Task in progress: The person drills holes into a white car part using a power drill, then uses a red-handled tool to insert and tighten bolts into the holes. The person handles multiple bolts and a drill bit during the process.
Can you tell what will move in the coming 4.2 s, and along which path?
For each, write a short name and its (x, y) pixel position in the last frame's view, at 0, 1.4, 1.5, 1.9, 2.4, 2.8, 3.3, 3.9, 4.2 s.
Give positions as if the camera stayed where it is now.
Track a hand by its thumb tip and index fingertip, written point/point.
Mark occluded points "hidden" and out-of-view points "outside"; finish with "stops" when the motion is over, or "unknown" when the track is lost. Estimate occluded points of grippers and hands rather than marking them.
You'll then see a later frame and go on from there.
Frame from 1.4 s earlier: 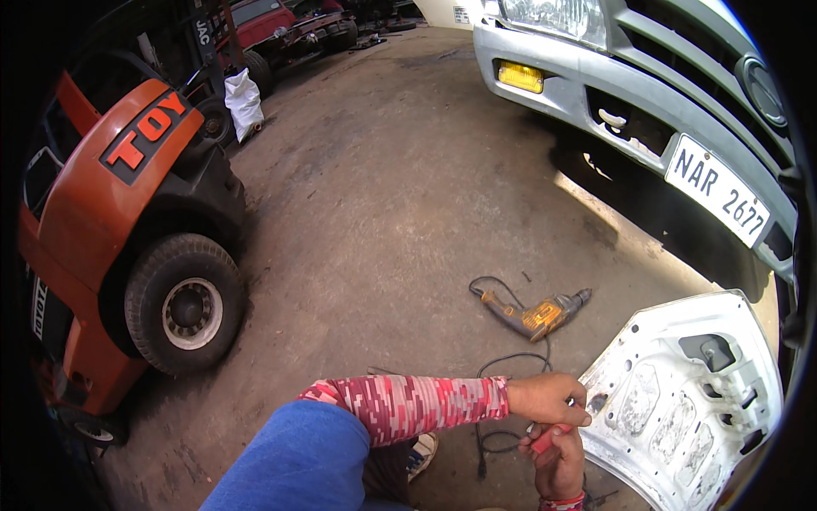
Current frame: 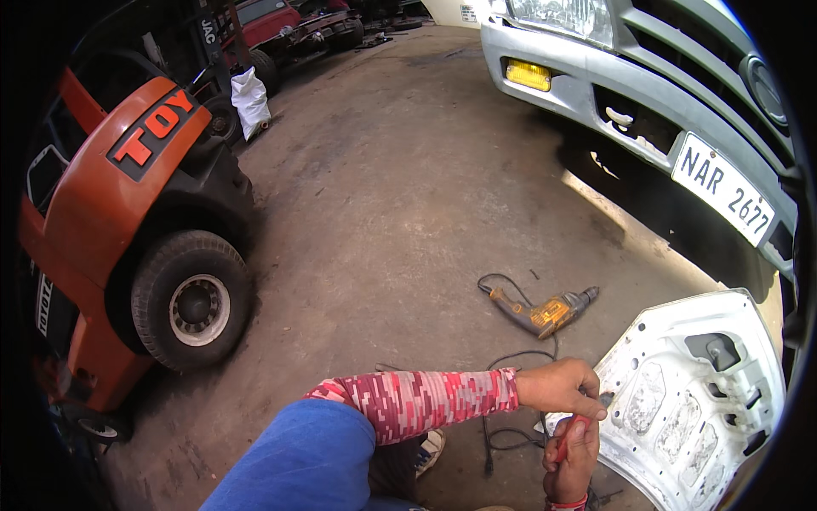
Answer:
red plastic drill bit tube: (563, 448) (557, 453) (556, 458) (559, 462) (561, 465) (563, 451) (566, 456) (561, 454) (558, 459)
red tube cap with yellow label: (578, 423) (585, 426) (583, 430) (587, 429) (591, 421) (595, 414) (595, 417) (598, 414) (596, 410)
left hand: (600, 414)/(587, 404) (601, 427)/(591, 417) (601, 426)/(593, 414) (604, 425)/(596, 411) (604, 424)/(594, 416) (611, 422)/(598, 405) (607, 428)/(602, 423) (606, 425)/(592, 422) (606, 423)/(592, 419)
right hand: (585, 421)/(579, 408) (574, 430)/(576, 413) (576, 431)/(575, 413) (584, 427)/(581, 410) (587, 431)/(579, 414) (576, 430)/(585, 408) (584, 440)/(577, 421) (581, 431)/(584, 408) (584, 431)/(585, 408)

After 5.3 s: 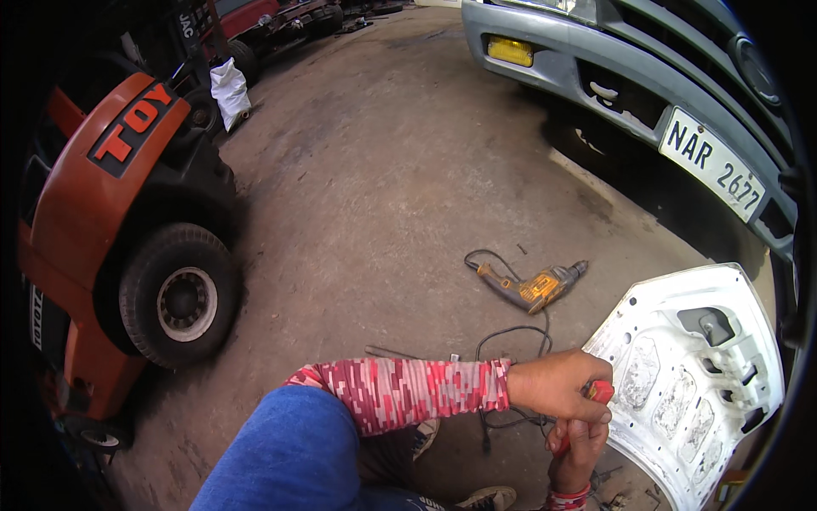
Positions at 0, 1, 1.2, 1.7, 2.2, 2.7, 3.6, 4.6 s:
red plastic drill bit tube: hidden hidden hidden (565, 439) (578, 434) (558, 440) (587, 412) (610, 405)
red tube cap with yellow label: (600, 391) (596, 391) (600, 390) (594, 359) (588, 363) (583, 383) (560, 351) (548, 399)
bunch of drill bits: hidden hidden hidden hidden hidden hidden (595, 404) (616, 424)
left hand: (602, 413)/(596, 395) (602, 415)/(587, 392) (606, 413)/(589, 389) (610, 347)/(593, 347) (599, 385)/(583, 380) (619, 368)/(617, 373) (597, 341)/(598, 340) (600, 383)/(586, 396)
right hand: (581, 415)/(577, 406) (577, 411)/(578, 405) (579, 408)/(582, 399) (597, 402)/(580, 402) (610, 405)/(595, 400) (572, 407)/(576, 390) (578, 414)/(611, 383) (590, 406)/(622, 401)

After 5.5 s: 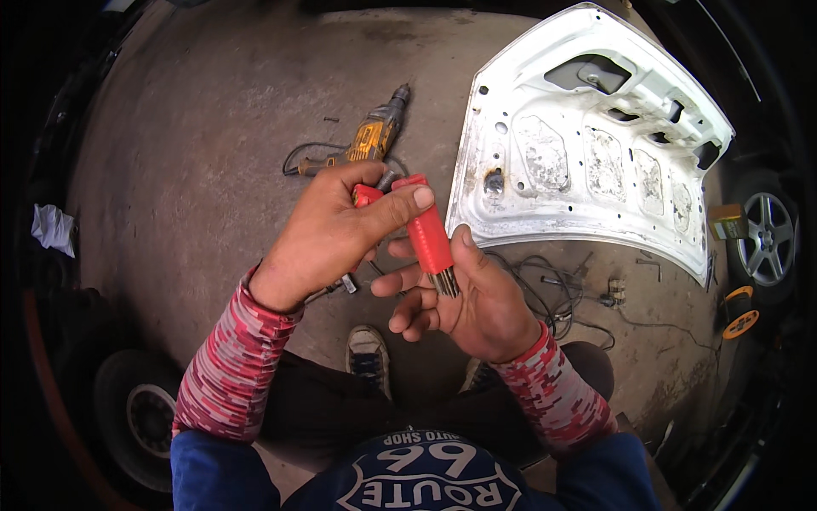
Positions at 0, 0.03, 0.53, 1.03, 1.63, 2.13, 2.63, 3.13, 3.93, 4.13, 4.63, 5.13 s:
red plastic drill bit tube: (424, 226) (425, 227) (504, 188) (497, 181) (533, 189) (517, 191) (521, 195) (537, 190) (540, 195) (540, 193) (584, 211) (599, 225)
red tube cap with yellow label: (366, 197) (368, 198) (403, 229) (415, 235) (419, 238) (412, 230) (416, 229) (407, 235) (399, 273) (397, 260) (441, 249) (459, 259)
thick steel bolt: (386, 181) (388, 182) (429, 213) (439, 226) (445, 231) (437, 217) (441, 219) (432, 227) (441, 239) (434, 221) (473, 209) (495, 218)
bunch of drill bits: (446, 282) (445, 283) (496, 243) (473, 235) (496, 223) (489, 222) (482, 228) (499, 222) (510, 223) (516, 234) hidden hidden
single twist drill bit: hidden hidden hidden hidden hidden hidden hidden (466, 229) (475, 252) (479, 227) (518, 236) (533, 248)
left hand: (428, 195)/(402, 216) (429, 197)/(402, 216) (444, 230)/(450, 223) (456, 247)/(448, 248) (460, 251)/(461, 240) (467, 233)/(459, 223) (467, 238)/(459, 241) (443, 252)/(435, 257) (451, 262)/(449, 272) (447, 249)/(446, 245) (486, 243)/(485, 235) (513, 240)/(513, 241)
right hand: (466, 226)/(398, 252) (464, 227)/(399, 255) (520, 201)/(486, 207) (516, 195)/(465, 179) (539, 185)/(488, 171) (527, 190)/(488, 189) (523, 202)/(481, 202) (545, 187)/(508, 183) (544, 193)/(518, 195) (525, 203)/(505, 204) (543, 239)/(535, 221) (551, 258)/(553, 238)

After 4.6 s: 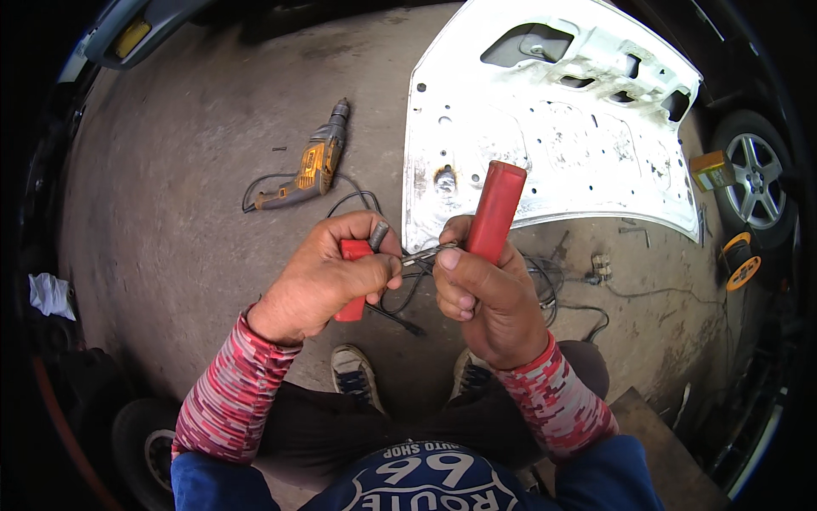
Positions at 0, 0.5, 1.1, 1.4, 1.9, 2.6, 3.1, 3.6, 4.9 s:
red plastic drill bit tube: (494, 213) (508, 228) (467, 235) (468, 228) (492, 207) (422, 216) (464, 208) (546, 190) (486, 153)
red tube cap with yellow label: (351, 280) (369, 286) (365, 300) (364, 302) (343, 289) (380, 251) (328, 220) hidden (392, 326)
thick steel bolt: (378, 235) (402, 239) (402, 254) (403, 255) (375, 244) (394, 245) (349, 196) hidden (411, 327)
bunch of drill bits: hidden hidden hidden hidden (465, 257) (406, 287) (450, 252) (529, 218) (479, 192)
single twist drill bit: (425, 254) (441, 264) (416, 267) (420, 261) (407, 241) hidden hidden hidden (390, 248)
left hand: (396, 266)/(395, 258) (422, 258)/(432, 255) (414, 273)/(418, 282) (417, 274)/(423, 281) (402, 267)/(396, 270) (414, 271)/(388, 274) (377, 211)/(377, 209) (398, 296)/(385, 291) (393, 236)/(398, 220)
right hand: (447, 254)/(441, 235) (451, 276)/(453, 253) (415, 274)/(418, 252) (417, 270)/(420, 253) (487, 209)/(461, 217) (421, 230)/(389, 241) (463, 206)/(437, 217) (555, 170)/(532, 192) (491, 145)/(457, 157)

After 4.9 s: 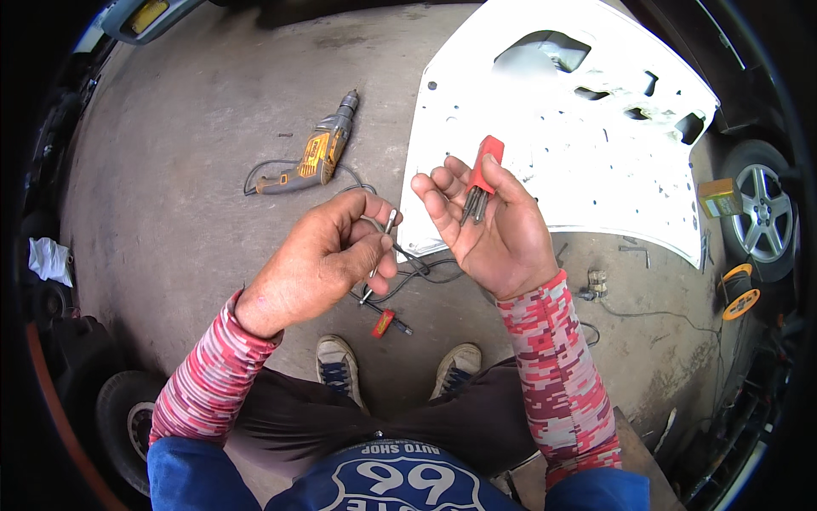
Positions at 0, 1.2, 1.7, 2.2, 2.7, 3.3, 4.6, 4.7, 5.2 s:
red plastic drill bit tube: (486, 165) (422, 201) (430, 201) (448, 180) (456, 184) (460, 184) (383, 208) (391, 214) (354, 181)
bunch of drill bits: (475, 204) (423, 237) (432, 237) (430, 238) (426, 227) (424, 224) (407, 279) (409, 284) (399, 265)
left hand: (383, 242)/(390, 226) (391, 244)/(408, 223) (393, 215)/(402, 257) (417, 246)/(415, 280) (408, 252)/(413, 272) (420, 270)/(405, 265) (385, 204)/(393, 205) (400, 224)/(397, 200) (353, 164)/(363, 173)
right hand: (492, 156)/(456, 166) (431, 189)/(384, 201) (451, 196)/(408, 215) (463, 175)/(411, 190) (473, 183)/(429, 186) (477, 182)/(432, 185) (433, 186)/(356, 239) (432, 185)/(357, 238) (411, 204)/(346, 247)

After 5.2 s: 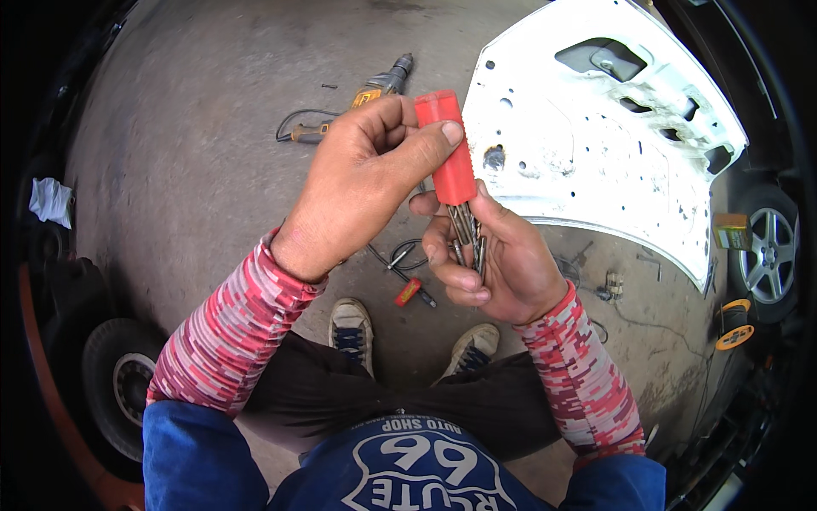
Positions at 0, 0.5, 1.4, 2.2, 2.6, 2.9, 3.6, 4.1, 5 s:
red plastic drill bit tube: (446, 147) (417, 138) (413, 176) (403, 140) (406, 152) (406, 159) (419, 177) (417, 170) (415, 167)
bunch of drill bits: (467, 235) (452, 232) (482, 182) (494, 172) (494, 169) (495, 172) (497, 170) (494, 171) (488, 170)
left hand: (454, 131)/(450, 141) (415, 115)/(421, 130) (451, 175)/(446, 174) (452, 163)/(458, 154) (464, 182)/(469, 164) (458, 186)/(468, 170) (464, 211)/(472, 192) (467, 203)/(465, 181) (469, 206)/(462, 183)
right hand: (487, 179)/(416, 209) (453, 205)/(420, 230) (478, 184)/(451, 198) (498, 172)/(465, 182) (491, 176)/(464, 173) (493, 175)/(464, 173) (491, 179)/(462, 179) (490, 179)/(455, 179) (486, 180)/(448, 178)

